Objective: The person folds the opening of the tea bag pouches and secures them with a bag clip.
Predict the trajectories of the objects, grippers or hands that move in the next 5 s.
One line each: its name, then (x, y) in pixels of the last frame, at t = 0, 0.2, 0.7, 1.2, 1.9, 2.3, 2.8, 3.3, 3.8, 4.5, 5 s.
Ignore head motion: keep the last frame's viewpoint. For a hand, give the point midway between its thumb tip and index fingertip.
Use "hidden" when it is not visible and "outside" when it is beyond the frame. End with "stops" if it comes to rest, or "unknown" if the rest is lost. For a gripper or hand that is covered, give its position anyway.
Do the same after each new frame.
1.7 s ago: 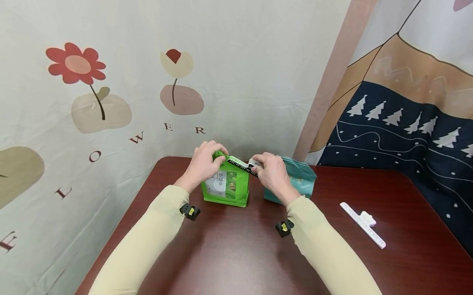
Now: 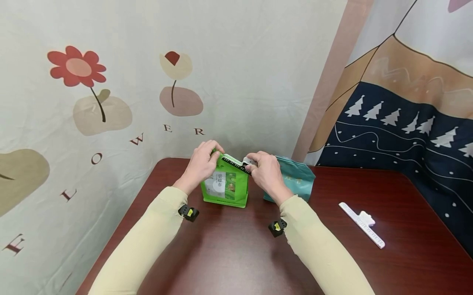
black and white bag clip: (241, 166) (241, 166) (241, 165) (241, 165) (238, 164) (236, 163) (235, 162) (233, 160) stops
right hand: (239, 162) (239, 162) (239, 162) (239, 162) (236, 161) (235, 160) (233, 159) (231, 158) stops

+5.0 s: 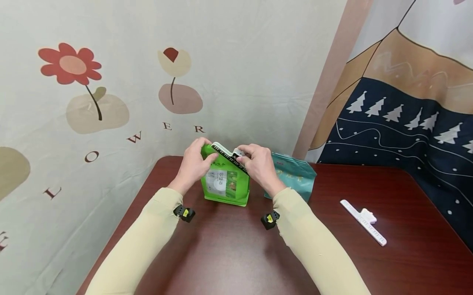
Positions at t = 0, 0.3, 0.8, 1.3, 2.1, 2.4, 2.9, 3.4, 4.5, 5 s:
bright green tea pouch: (225, 179) (226, 179) (226, 180) (226, 180) (231, 181) (236, 177) stops
left hand: (208, 150) (208, 151) (208, 151) (208, 150) (209, 148) (213, 150) (224, 154) (234, 158) (269, 162) (281, 160)
right hand: (230, 154) (229, 154) (230, 154) (230, 154) (242, 159) (251, 163) (263, 169) (274, 170) (304, 168) (306, 167)

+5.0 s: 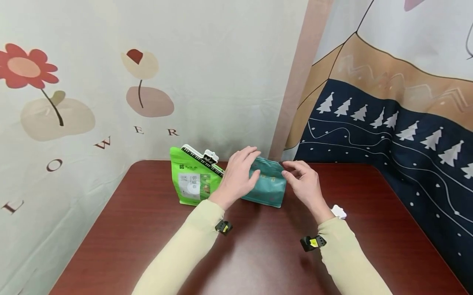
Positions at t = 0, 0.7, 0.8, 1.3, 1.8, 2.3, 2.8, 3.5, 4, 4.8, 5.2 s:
left hand: (253, 162) (263, 164) (264, 164) (264, 163) (264, 163) (263, 163) (264, 163) (265, 164) stops

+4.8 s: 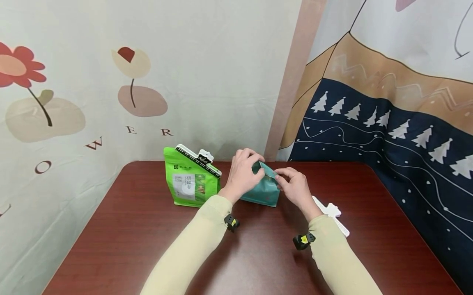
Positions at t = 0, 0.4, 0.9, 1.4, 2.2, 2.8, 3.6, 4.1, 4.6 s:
right hand: (269, 175) (268, 175) (268, 174) (267, 173) (269, 175) (269, 174) (274, 176) (282, 182) (294, 189)

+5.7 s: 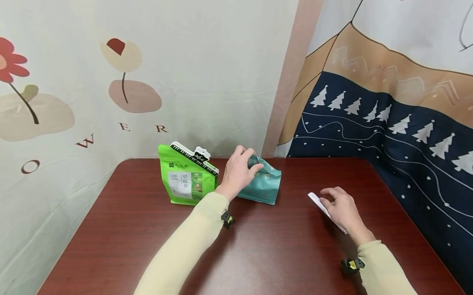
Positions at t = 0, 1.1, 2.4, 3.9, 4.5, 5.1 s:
pale lavender bag clip: (327, 212) (328, 211) (329, 211) (313, 191) (307, 186) (304, 185)
right hand: (315, 196) (325, 206) (324, 206) (311, 186) (305, 181) (301, 180)

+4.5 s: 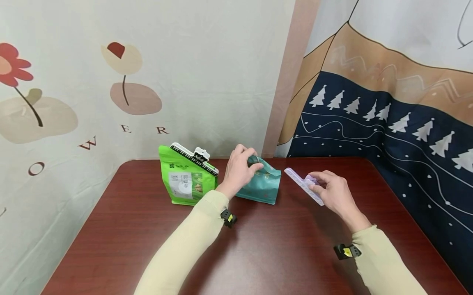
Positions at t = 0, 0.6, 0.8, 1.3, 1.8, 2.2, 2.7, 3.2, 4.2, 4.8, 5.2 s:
pale lavender bag clip: (305, 185) (302, 184) (301, 184) (299, 184) (297, 183) (295, 183) (293, 181) (292, 180) (288, 178) stops
right hand: (304, 181) (300, 180) (300, 180) (298, 179) (295, 178) (294, 177) (291, 176) (290, 175) (286, 174) stops

